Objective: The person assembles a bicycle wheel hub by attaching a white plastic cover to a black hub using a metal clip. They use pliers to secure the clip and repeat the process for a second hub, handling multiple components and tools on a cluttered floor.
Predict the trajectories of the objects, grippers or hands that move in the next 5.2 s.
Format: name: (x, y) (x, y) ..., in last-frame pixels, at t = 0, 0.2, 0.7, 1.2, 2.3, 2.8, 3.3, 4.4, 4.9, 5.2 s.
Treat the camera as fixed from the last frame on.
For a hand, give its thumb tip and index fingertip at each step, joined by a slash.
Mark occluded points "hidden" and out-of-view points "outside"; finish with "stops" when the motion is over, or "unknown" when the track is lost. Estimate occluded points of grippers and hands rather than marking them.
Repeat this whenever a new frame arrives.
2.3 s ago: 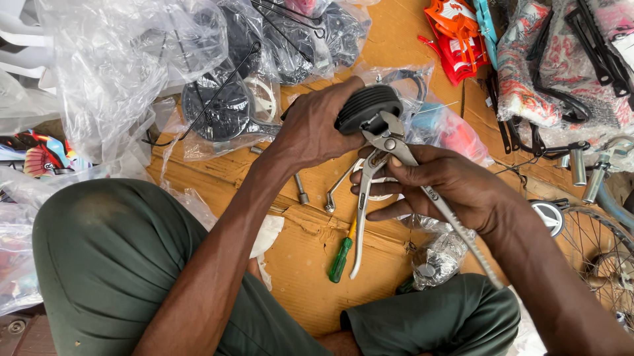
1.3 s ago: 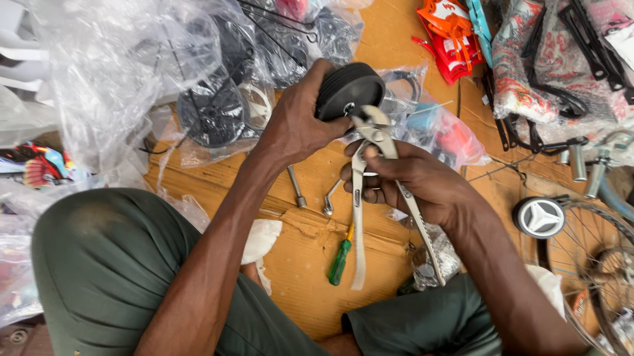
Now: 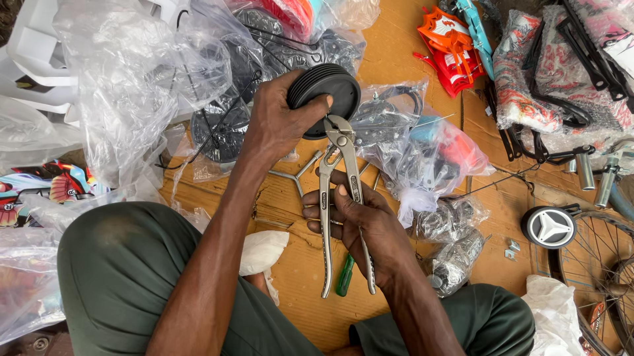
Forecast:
black training wheel with bracket: (325, 99) (325, 100) (334, 107) (322, 100) (335, 110) (314, 126) (316, 128) (322, 133) (318, 132) (319, 139)
silver slip-joint pliers: (341, 183) (338, 182) (360, 166) (398, 141) (362, 202) (369, 181) (371, 216) (371, 224) (361, 207) (364, 208)
left hand: (326, 101)/(324, 87) (325, 103)/(323, 91) (335, 113)/(333, 96) (327, 103)/(326, 82) (338, 120)/(330, 107) (313, 83)/(322, 106) (307, 78)/(323, 95) (324, 83)/(339, 100) (325, 81)/(328, 110) (334, 89)/(328, 122)
right hand: (342, 186)/(326, 177) (342, 185)/(325, 175) (346, 189)/(351, 184) (397, 170)/(393, 153) (356, 171)/(345, 179) (355, 185)/(363, 215) (349, 204)/(327, 208) (351, 205)/(319, 203) (356, 205)/(332, 198) (359, 206)/(338, 203)

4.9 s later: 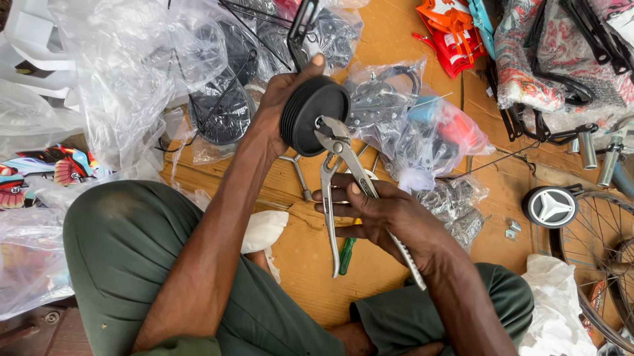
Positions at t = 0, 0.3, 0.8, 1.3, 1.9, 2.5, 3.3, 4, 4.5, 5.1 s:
black training wheel with bracket: (315, 115) (316, 122) (316, 128) (301, 107) (316, 127) (323, 103) (333, 104) (327, 95) (324, 94) (326, 100)
silver slip-joint pliers: (349, 178) (353, 180) (357, 184) (332, 160) (300, 155) stops
white three-spoke hub cover: (361, 186) (361, 186) (361, 186) (361, 186) (361, 186) (371, 164) (337, 105) (331, 100) (328, 99) (331, 108)
left hand: (321, 63)/(325, 93) (330, 71)/(325, 105) (331, 80)/(332, 104) (305, 50)/(308, 80) (320, 69)/(336, 106) (304, 52)/(330, 70) (298, 49)/(331, 70) (332, 91)/(325, 63) (329, 89)/(325, 58) (334, 100)/(327, 60)
right hand: (352, 185)/(329, 181) (356, 187)/(335, 186) (348, 198)/(341, 191) (362, 192)/(348, 146) (366, 111)/(366, 97) (352, 177)/(370, 137) (319, 115)/(336, 93) (353, 99)/(371, 81) (351, 99)/(345, 84) (354, 101)/(343, 80)

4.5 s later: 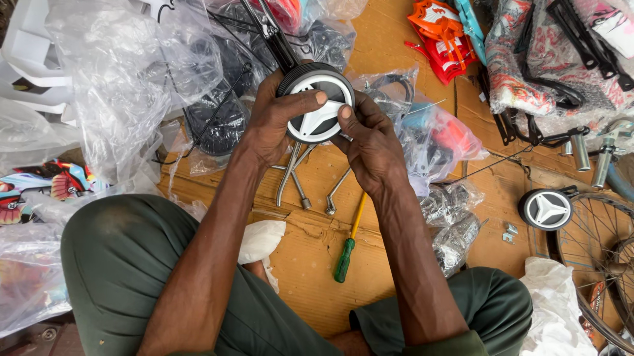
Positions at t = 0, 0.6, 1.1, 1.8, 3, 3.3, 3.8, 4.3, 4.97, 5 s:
black training wheel with bracket: (316, 103) (321, 113) (326, 118) (336, 105) (333, 113) (336, 98) (330, 116) (330, 114) (325, 115) (325, 116)
white three-spoke hub cover: (317, 109) (321, 118) (324, 120) (331, 108) (326, 120) (331, 101) (326, 121) (322, 121) stops
left hand: (320, 98)/(315, 69) (325, 109)/(318, 70) (334, 113)/(318, 78) (341, 120)/(320, 75) (342, 115)/(327, 95) (327, 86)/(320, 73) (341, 127)/(325, 87) (336, 114)/(324, 94) (335, 122)/(321, 100) (335, 122)/(321, 100)
right hand: (342, 107)/(336, 93) (344, 109)/(333, 89) (343, 115)/(341, 98) (347, 104)/(347, 90) (334, 104)/(337, 93) (347, 98)/(343, 95) (326, 105)/(325, 86) (318, 105)/(327, 92) (328, 114)/(327, 94) (328, 112)/(328, 92)

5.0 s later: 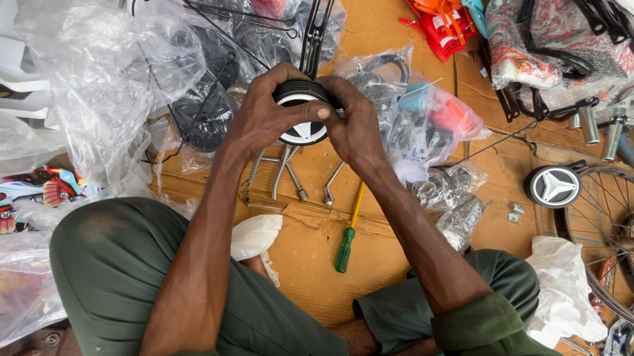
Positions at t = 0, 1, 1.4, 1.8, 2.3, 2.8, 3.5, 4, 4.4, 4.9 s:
black training wheel with bracket: (302, 112) (341, 114) (505, 122) (563, 194) (556, 185) (527, 148) (527, 148) (514, 149) (554, 185) (521, 187)
white three-spoke hub cover: (301, 119) (335, 122) (506, 120) (566, 195) (546, 186) (514, 171) (514, 171) (513, 149) (552, 186) hidden
clear plastic bag of wheel parts: (258, 43) (258, 43) (258, 43) (258, 43) (258, 43) (258, 43) (291, 48) (335, 45) (321, 139) (324, 143)
stacked white hub covers: hidden hidden hidden hidden hidden hidden hidden (371, 20) (333, 150) (337, 151)
left hand: (325, 114)/(310, 91) (341, 112)/(331, 86) (316, 76)/(306, 66) (278, 47)/(277, 54) (212, 53)/(229, 64) (226, 48)/(238, 69) (284, 58)/(270, 36) (257, 53)/(246, 37) (280, 88)/(275, 76) (242, 70)/(247, 72)
right hand: (319, 103)/(317, 82) (362, 68)/(338, 79) (558, 101)/(583, 102) (572, 150)/(589, 173) (536, 96)/(543, 81) (292, 70)/(298, 69) (355, 40)/(353, 41) (525, 141)/(522, 143) (587, 151)/(627, 163) (527, 175)/(549, 184)

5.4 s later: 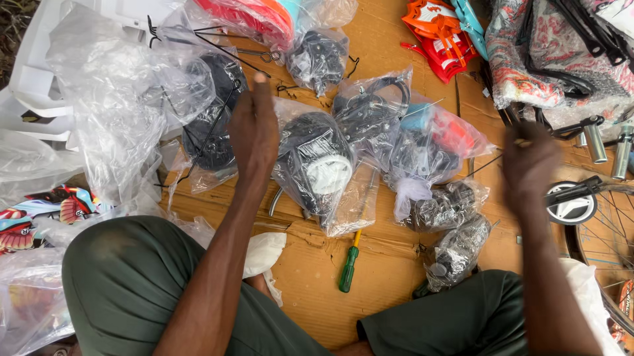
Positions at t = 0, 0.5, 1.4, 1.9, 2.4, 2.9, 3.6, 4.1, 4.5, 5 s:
clear plastic bag of wheel parts: (319, 166) (318, 158) (320, 154) (316, 145) (319, 145) (322, 120) (299, 129) (321, 137) (345, 76) (352, 158)
black ribbed plastic wheel: hidden hidden hidden hidden hidden hidden hidden (336, 108) (371, 37) hidden
black ribbed plastic wheel: hidden hidden hidden hidden hidden hidden hidden (319, 143) (357, 77) hidden
stacked white hub covers: (328, 174) (329, 170) (321, 157) (318, 157) (319, 155) (315, 147) (309, 136) (333, 155) (354, 98) hidden
left hand: (255, 81)/(269, 110) (290, 88)/(274, 90) (315, 141)/(306, 134) (305, 117)/(308, 125) (316, 118)/(314, 122) (327, 132)/(330, 121) (290, 107)/(267, 101) (271, 77)/(280, 97) (256, 68)/(262, 78) (326, 173)/(323, 172)
right hand: (515, 132)/(512, 141) (318, 99)/(322, 100) (337, 117)/(336, 111) (311, 134)/(313, 118) (319, 122)/(322, 119) (358, 100)/(358, 102) (293, 92)/(309, 71) (378, 83)/(378, 89) (450, 54)/(453, 49) (402, 95)/(382, 105)

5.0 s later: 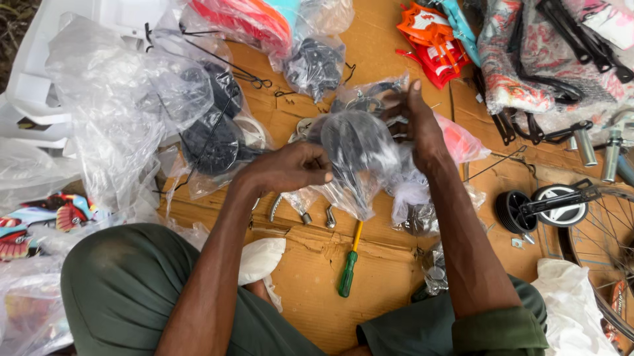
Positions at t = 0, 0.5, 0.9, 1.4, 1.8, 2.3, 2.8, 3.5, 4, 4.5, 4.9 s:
clear plastic bag of wheel parts: (352, 158) (341, 166) (371, 144) (375, 130) (282, 99) (94, 172) (91, 180) stops
black ribbed plastic wheel: hidden hidden hidden (358, 147) (364, 147) (364, 147) (351, 145) (268, 75) (272, 84) (283, 92) (287, 99)
black slotted metal bracket: hidden hidden hidden hidden hidden (360, 185) (360, 185) (331, 169) (316, 120) (339, 116) (339, 116)
black slotted metal bracket: hidden hidden (353, 205) (344, 191) stops
small silver metal clips: hidden hidden hidden hidden hidden (323, 173) (323, 173) (323, 173) (323, 173) (324, 173) (475, 167)
left hand: (326, 174)/(323, 172) (293, 151)/(299, 148) (333, 120)/(326, 123) (315, 109)/(311, 102) (276, 58)/(224, 23) (316, 80)/(309, 65) (319, 118)/(309, 102) (252, 101)/(256, 99) (255, 95)/(249, 98) (268, 101)/(257, 99) (270, 110)/(264, 100)
right hand: (400, 97)/(380, 106) (357, 114)/(360, 116) (428, 99)/(424, 107) (441, 79)/(439, 70) (319, 131)/(323, 114) (153, 225)/(140, 198) (380, 147)/(382, 146) (358, 171)/(358, 169) (329, 145)/(329, 141) (331, 176)/(333, 172) (482, 180)/(488, 170)

